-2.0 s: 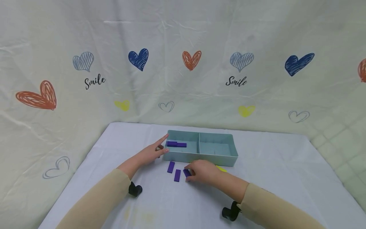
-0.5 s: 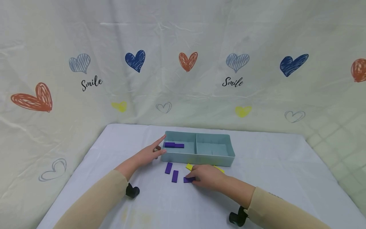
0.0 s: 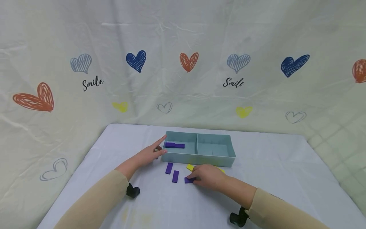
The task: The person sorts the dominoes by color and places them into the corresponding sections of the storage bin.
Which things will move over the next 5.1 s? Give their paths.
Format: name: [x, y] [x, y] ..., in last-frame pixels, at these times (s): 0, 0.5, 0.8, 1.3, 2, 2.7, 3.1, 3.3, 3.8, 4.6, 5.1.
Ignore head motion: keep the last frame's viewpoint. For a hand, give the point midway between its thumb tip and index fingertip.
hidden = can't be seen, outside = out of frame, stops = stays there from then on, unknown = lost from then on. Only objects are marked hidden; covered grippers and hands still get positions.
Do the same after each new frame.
purple domino: [189, 180] [191, 175] [192, 171] [194, 159] [190, 146] [181, 141] [179, 143] stops
right hand: [196, 183] [199, 178] [199, 174] [201, 162] [195, 149] [186, 144] stops

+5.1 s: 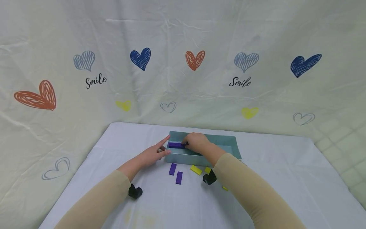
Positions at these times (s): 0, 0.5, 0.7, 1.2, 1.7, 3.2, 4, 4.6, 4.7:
right hand: [188, 147] [187, 146] [187, 147] [193, 148] [201, 160] [184, 179] stops

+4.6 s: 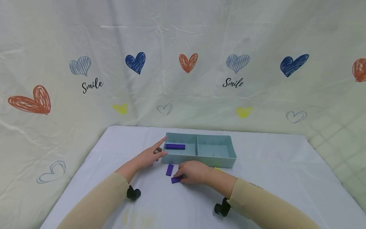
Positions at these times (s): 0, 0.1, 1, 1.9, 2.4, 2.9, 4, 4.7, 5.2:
purple domino: [176, 180] [177, 180] [181, 163] [178, 145] [173, 145] stops
right hand: [182, 182] [183, 181] [188, 166] [184, 148] [179, 147] [176, 145] [177, 145] [184, 145] [184, 157]

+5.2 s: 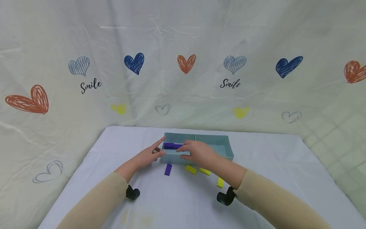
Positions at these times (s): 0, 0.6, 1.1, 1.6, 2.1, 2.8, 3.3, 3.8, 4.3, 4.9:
purple domino: [168, 170] [168, 170] [168, 170] [168, 170] [169, 172] [170, 172] [174, 166] [180, 153] [180, 144] [179, 143]
right hand: [183, 157] [176, 169] [172, 172] [172, 170] [176, 173] [176, 174] [181, 169] [186, 155] [186, 147] [184, 146]

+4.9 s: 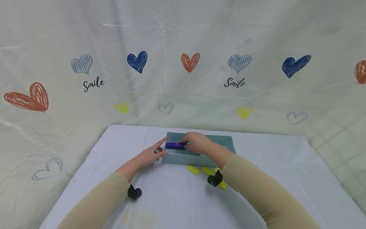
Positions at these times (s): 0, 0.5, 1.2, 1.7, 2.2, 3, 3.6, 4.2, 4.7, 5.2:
right hand: [187, 147] [188, 146] [187, 145] [187, 146] [186, 144] [199, 148] [218, 164] [230, 176] [229, 185] [228, 187]

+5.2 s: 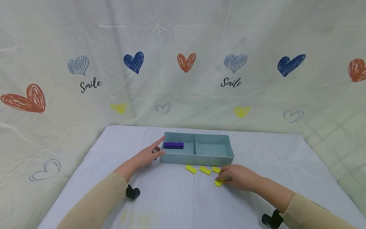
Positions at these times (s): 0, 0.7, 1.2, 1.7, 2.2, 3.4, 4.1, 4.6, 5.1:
yellow domino: [220, 183] [220, 183] [222, 175] [223, 161] [217, 149] [201, 148] stops
right hand: [225, 185] [226, 186] [228, 178] [229, 163] [223, 152] [206, 150] [204, 147] [209, 145] [219, 151]

